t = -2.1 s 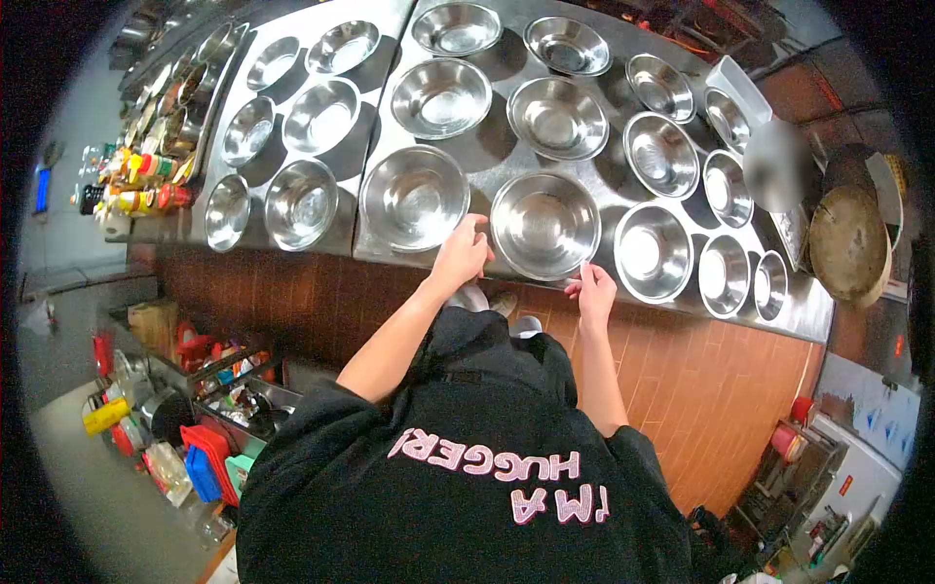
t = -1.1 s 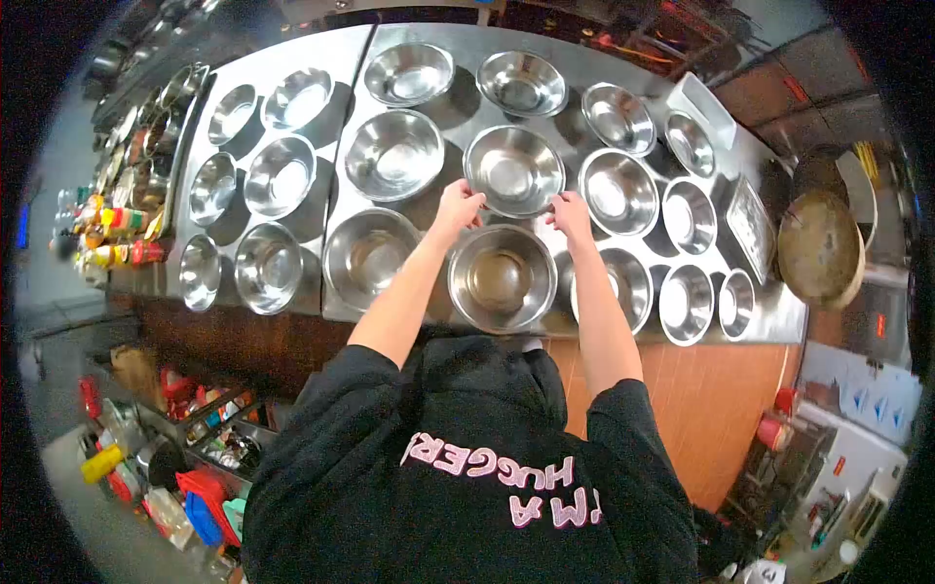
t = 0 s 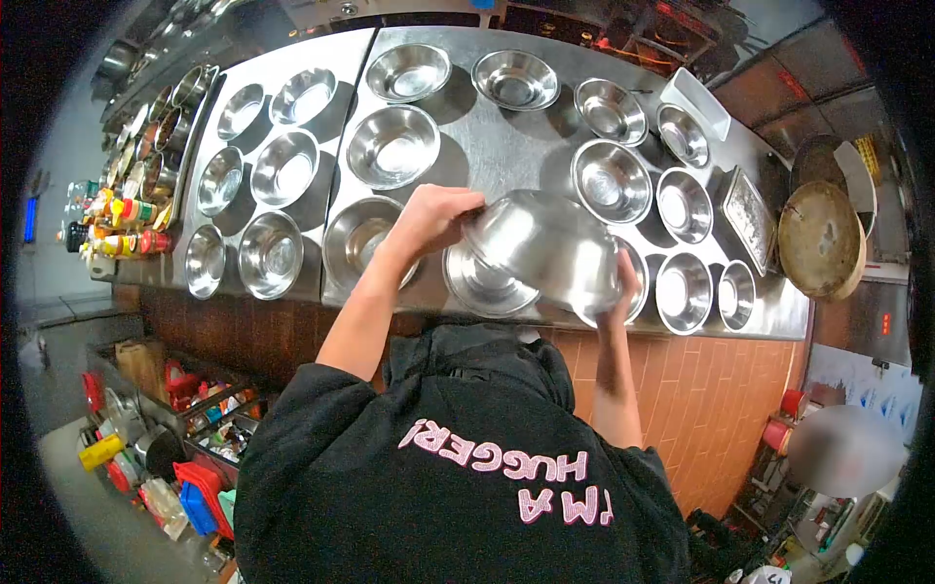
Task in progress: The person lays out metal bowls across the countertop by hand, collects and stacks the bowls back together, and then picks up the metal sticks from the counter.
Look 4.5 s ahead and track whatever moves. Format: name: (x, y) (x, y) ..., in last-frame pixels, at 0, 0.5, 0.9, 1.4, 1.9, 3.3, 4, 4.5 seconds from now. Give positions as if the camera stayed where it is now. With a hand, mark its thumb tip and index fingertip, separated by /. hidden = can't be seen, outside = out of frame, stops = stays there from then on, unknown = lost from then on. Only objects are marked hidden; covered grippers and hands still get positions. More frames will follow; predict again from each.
steel bowl: (544, 248) (546, 200) (562, 207) (515, 170) (505, 160) stops
steel bowl: (514, 80) (514, 80) (514, 80) (514, 80) (514, 80) (539, 187) (456, 277) (518, 302)
left hand: (471, 219)/(476, 209) (580, 239)/(566, 232) (598, 245)/(584, 239) (467, 178)/(462, 185) (450, 166)/(445, 165) (477, 145)/(480, 132) (437, 319)/(426, 330) (603, 353)/(604, 344)
right hand: (596, 258)/(604, 247) (555, 276)/(538, 274) (566, 277)/(551, 268) (550, 201)/(553, 208) (559, 190)/(561, 208) (603, 156)/(603, 146) (508, 296)/(504, 298) (520, 313)/(503, 330)

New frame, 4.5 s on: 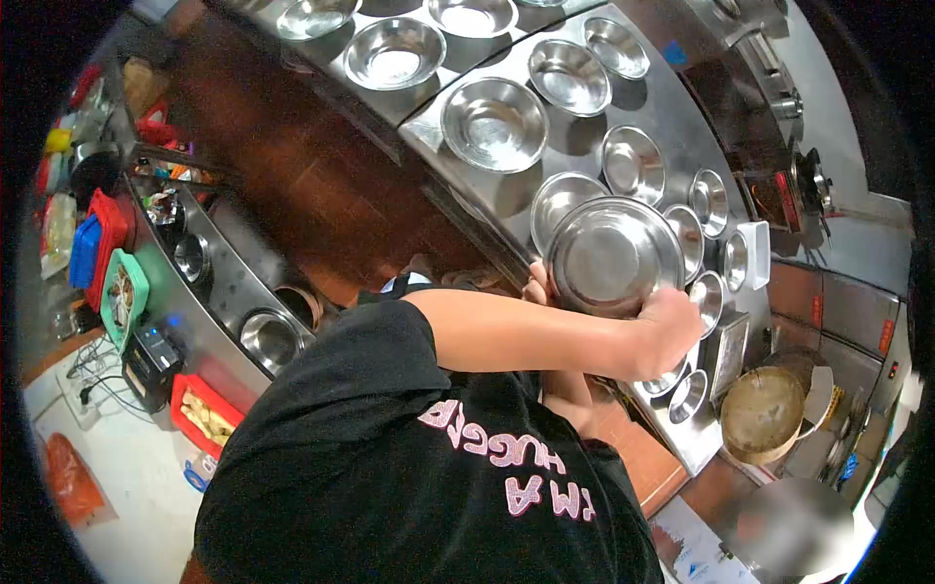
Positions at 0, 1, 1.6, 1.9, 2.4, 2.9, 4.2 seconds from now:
steel bowl: (614, 260) (675, 128) stops
steel bowl: (709, 201) (709, 201) (709, 201) (709, 201) (710, 203) (746, 204) (687, 302)
left hand: (669, 340)/(670, 335) (554, 178)/(543, 197) (585, 204)/(565, 217) (667, 202)/(645, 208) (690, 178)/(680, 181) (723, 188)/(721, 180) (706, 362)/(705, 361)
right hand: (574, 275)/(557, 276) (677, 156)/(678, 161) (697, 221)/(688, 221) (721, 275)/(709, 276) (709, 231)/(703, 239) (751, 245)/(753, 243) (669, 298)/(630, 291)

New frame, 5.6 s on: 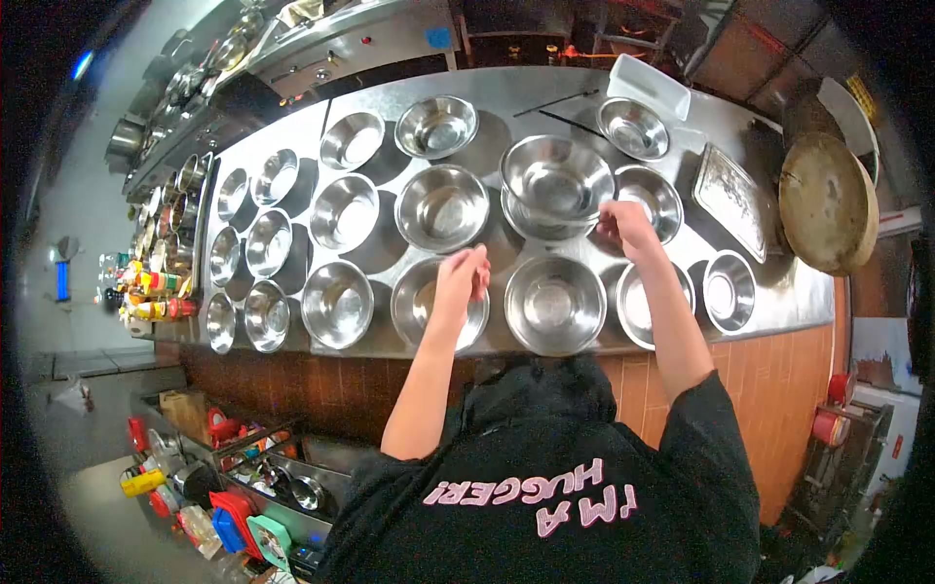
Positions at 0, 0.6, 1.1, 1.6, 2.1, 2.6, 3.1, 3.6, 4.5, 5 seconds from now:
steel bowl: (558, 180) (542, 121) stops
steel bowl: (544, 226) (544, 226) (549, 200) (556, 269) (546, 277) (564, 324) (577, 233) (557, 198) stops
steel bowl: (555, 304) (555, 304) (555, 304) (555, 304) (555, 304) (555, 304) (555, 304) (555, 304) (568, 321) (566, 312)
left hand: (480, 249)/(483, 267) (504, 240)/(503, 246) (518, 223)/(512, 229) (474, 249)/(484, 238) (475, 297)/(467, 287) (575, 274)/(549, 291) (507, 249)/(504, 263) (510, 329)/(500, 341) (500, 327)/(502, 320) (493, 340)/(488, 332)
right hand: (601, 207)/(606, 217) (565, 137)/(570, 151) (587, 195)/(596, 188) (636, 265)/(639, 263) (615, 300)/(619, 290) (579, 330)/(561, 343) (616, 268)/(616, 276) (582, 225)/(586, 235) (626, 329)/(632, 326) (622, 330)/(628, 317)

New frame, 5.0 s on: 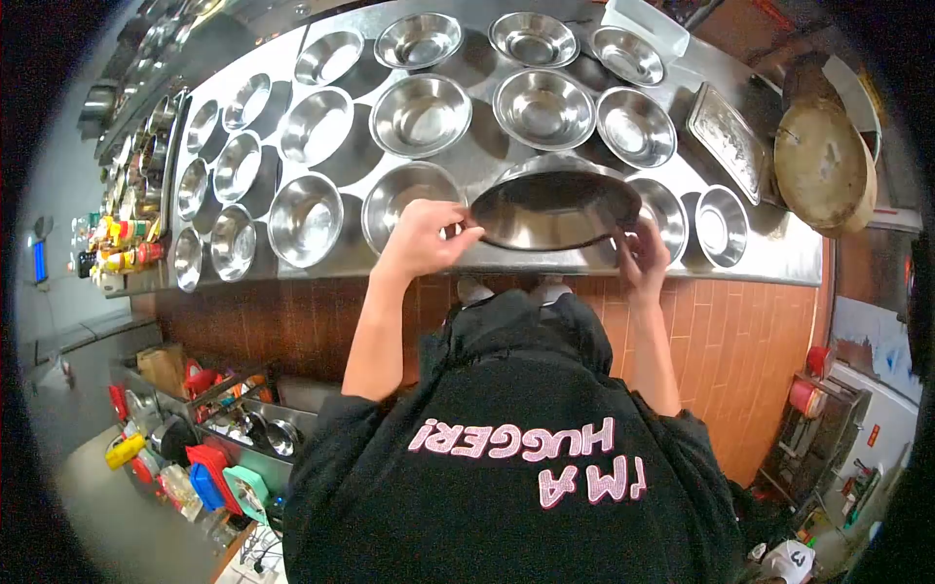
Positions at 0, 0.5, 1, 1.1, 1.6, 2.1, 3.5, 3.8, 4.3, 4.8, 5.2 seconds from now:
steel bowl: (555, 207) (569, 246) (545, 226) (541, 224) (545, 210) stops
steel bowl: (657, 222) (657, 222) (657, 222) (657, 222) (657, 222) (657, 224) (715, 241) (726, 235) (754, 259) (672, 234) (655, 225)
left hand: (473, 234)/(467, 226) (621, 198)/(593, 198) (496, 210)/(484, 220) (499, 214)/(484, 224) (534, 229)/(520, 225) (607, 253)/(593, 250) (648, 245)/(650, 236) (706, 247)/(696, 242) (780, 300)/(778, 293) (625, 242)/(614, 248) (607, 253)/(590, 248)
right hand: (616, 235)/(623, 221) (573, 253)/(557, 258) (581, 255)/(580, 255) (581, 249)/(581, 248) (614, 273)/(603, 284) (688, 249)/(690, 248) (714, 255)/(719, 242) (701, 257)/(700, 259) (700, 257)/(688, 258) (682, 260)/(683, 261) (677, 252)/(674, 256)

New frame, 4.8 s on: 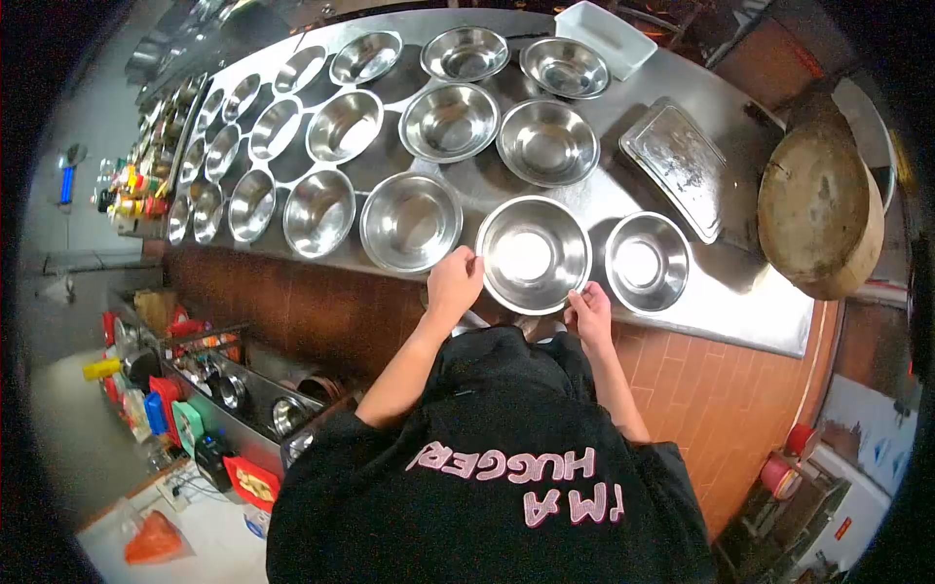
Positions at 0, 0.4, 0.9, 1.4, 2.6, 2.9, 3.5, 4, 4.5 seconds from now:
steel bowl: (548, 142) (548, 142) (548, 142) (552, 143) (521, 218) (539, 190) (558, 233) (572, 156) (550, 136)
left hand: (483, 259)/(473, 264) (476, 270)/(465, 263) (466, 234)/(448, 249) (443, 241)/(430, 261) (445, 187)/(452, 175) (455, 191)/(449, 186) (567, 161)/(537, 176) (473, 185)/(464, 223) (448, 196)/(455, 231)
right hand: (570, 290)/(574, 293) (567, 281)/(566, 286) (603, 242)/(590, 259) (580, 176)/(580, 183) (595, 244)/(586, 228) (599, 239)/(599, 224) (566, 274)/(568, 284) (605, 195)/(603, 197) (593, 175)/(605, 190)

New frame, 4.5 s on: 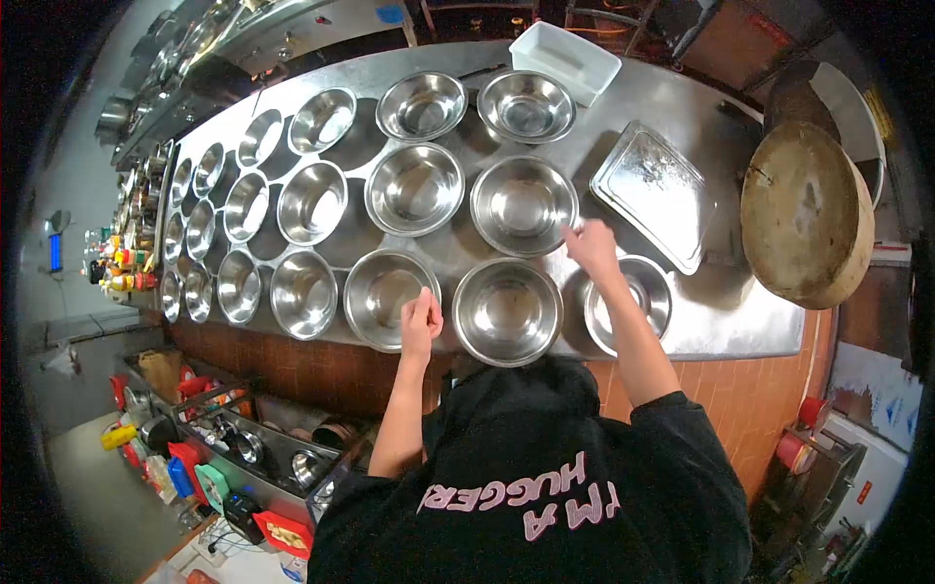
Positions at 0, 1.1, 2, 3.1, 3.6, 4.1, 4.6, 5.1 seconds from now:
steel bowl: (526, 107) (543, 225) (518, 275) (540, 114) (534, 110) stops
small steel bowl: (633, 304) (633, 304) (633, 304) (633, 304) (633, 304) (633, 304) (627, 312) (613, 416)
left hand: (420, 287)/(433, 319) (466, 232)/(467, 238) (429, 306)/(424, 299) (401, 352)/(406, 355) (396, 356)/(401, 358) (562, 364)/(544, 371) (585, 339)/(577, 333) (565, 416)/(564, 413)
right hand: (565, 228)/(579, 239) (603, 254)/(604, 260) (583, 306)/(581, 290) (568, 140)/(567, 146) (569, 141)/(564, 151) (650, 378)/(643, 377) (650, 328)/(651, 324) (640, 417)/(632, 411)

